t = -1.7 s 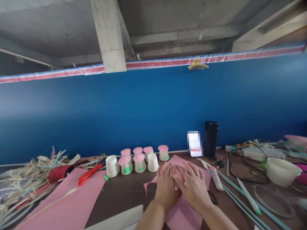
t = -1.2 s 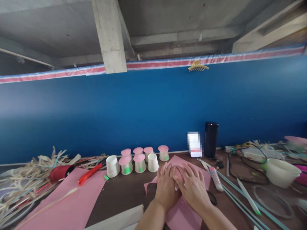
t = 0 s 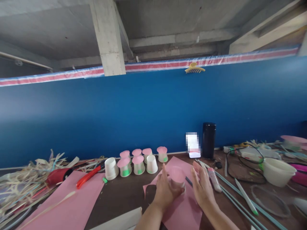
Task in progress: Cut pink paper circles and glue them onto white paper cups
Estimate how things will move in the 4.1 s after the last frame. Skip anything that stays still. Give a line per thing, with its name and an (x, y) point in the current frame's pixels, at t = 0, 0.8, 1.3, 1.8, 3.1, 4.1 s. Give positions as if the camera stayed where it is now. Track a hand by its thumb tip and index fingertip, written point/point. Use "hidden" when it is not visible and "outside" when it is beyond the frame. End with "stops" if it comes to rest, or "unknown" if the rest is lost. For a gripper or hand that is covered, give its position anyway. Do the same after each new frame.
white paper cup with pink circle on top: (177, 180) (174, 171) (154, 165) (116, 179) stops
left hand: (182, 188)/(164, 163) (178, 178)/(162, 158) (155, 170)/(144, 152) (117, 182)/(107, 169) (113, 184)/(101, 171) (154, 221)/(155, 205)
right hand: (192, 170)/(193, 162) (193, 170)/(193, 164) (190, 170)/(189, 166) (187, 175)/(185, 170) (184, 177)/(181, 175) (185, 176)/(181, 175)

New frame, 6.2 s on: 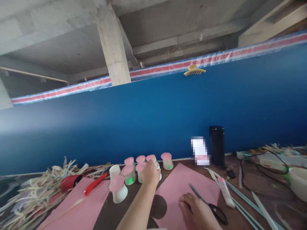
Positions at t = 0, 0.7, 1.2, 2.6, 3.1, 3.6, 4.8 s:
white paper cup with green print: (157, 171) (175, 186) (185, 184) (167, 181) (169, 183) (166, 180) (164, 185)
black-handled scissors: (209, 206) (209, 206) hidden (196, 195) (203, 200) (207, 186) (196, 198)
pink paper sheet with circular cutout: (183, 192) (183, 192) (183, 192) (183, 192) (183, 192) (183, 192) (185, 208)
left hand: (158, 168)/(153, 163) (174, 175)/(168, 178) (172, 181)/(173, 176) (168, 181)/(163, 176) (171, 183)/(166, 176) (167, 180)/(162, 174) (166, 187)/(159, 177)
right hand: (184, 201)/(181, 205) (183, 186)/(184, 194) (190, 189)/(191, 191) (204, 209)/(199, 204) (211, 207)/(212, 210) (206, 188)/(202, 183) (203, 202)/(193, 188)

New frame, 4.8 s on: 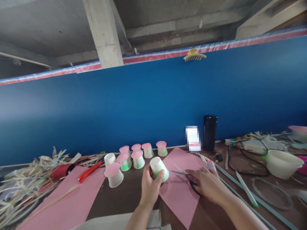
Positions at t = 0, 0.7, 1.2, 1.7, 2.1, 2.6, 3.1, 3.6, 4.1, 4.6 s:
white paper cup with green print: (159, 169) (156, 165) (168, 173) (176, 187) (178, 190) (181, 194) (182, 196) stops
black-handled scissors: (189, 178) (187, 182) (190, 175) (190, 171) (190, 168) (188, 172) (188, 175) (187, 176) (186, 177) (179, 180)
pink paper sheet with circular cutout: (180, 187) (178, 185) (185, 190) (189, 191) stops
left hand: (161, 170)/(155, 162) (160, 169)/(150, 160) (170, 179)/(164, 162) (179, 195)/(175, 177) (180, 200)/(176, 179) (184, 206)/(179, 182) (184, 208)/(179, 184) (185, 213)/(179, 185) (185, 214)/(179, 186) (185, 210)/(179, 181)
right hand: (194, 182)/(186, 171) (189, 193)/(190, 181) (193, 185)/(190, 173) unknown

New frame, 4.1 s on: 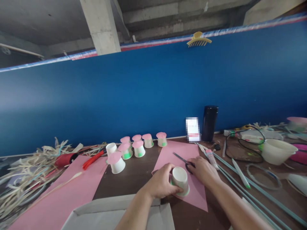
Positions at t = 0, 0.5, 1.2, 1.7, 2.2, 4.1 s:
left hand: (184, 194)/(178, 171) (184, 191)/(179, 167) (184, 181)/(181, 163) (186, 182)/(185, 169) stops
right hand: (189, 163)/(187, 162) (180, 186)/(173, 158) (179, 184)/(174, 169) (189, 139)/(188, 135) unknown

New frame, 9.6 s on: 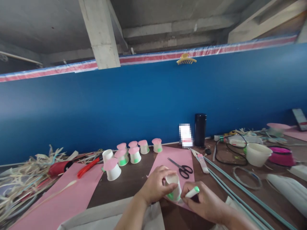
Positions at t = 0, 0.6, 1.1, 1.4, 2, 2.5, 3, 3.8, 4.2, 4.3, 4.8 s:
white pen with green end: (191, 193) (191, 199) (192, 197) (192, 197) (191, 197) (187, 201) (186, 202) (190, 199) (193, 197) (193, 196) (196, 192)
right hand: (186, 196)/(186, 202) (186, 203)/(183, 207) (186, 201)/(183, 205) (187, 200)/(184, 204) (185, 199)/(183, 205) (180, 203)/(176, 206) (179, 202)/(174, 205) (185, 201)/(180, 206) (189, 200)/(184, 204) (190, 199)/(185, 203) (193, 195)/(189, 199)

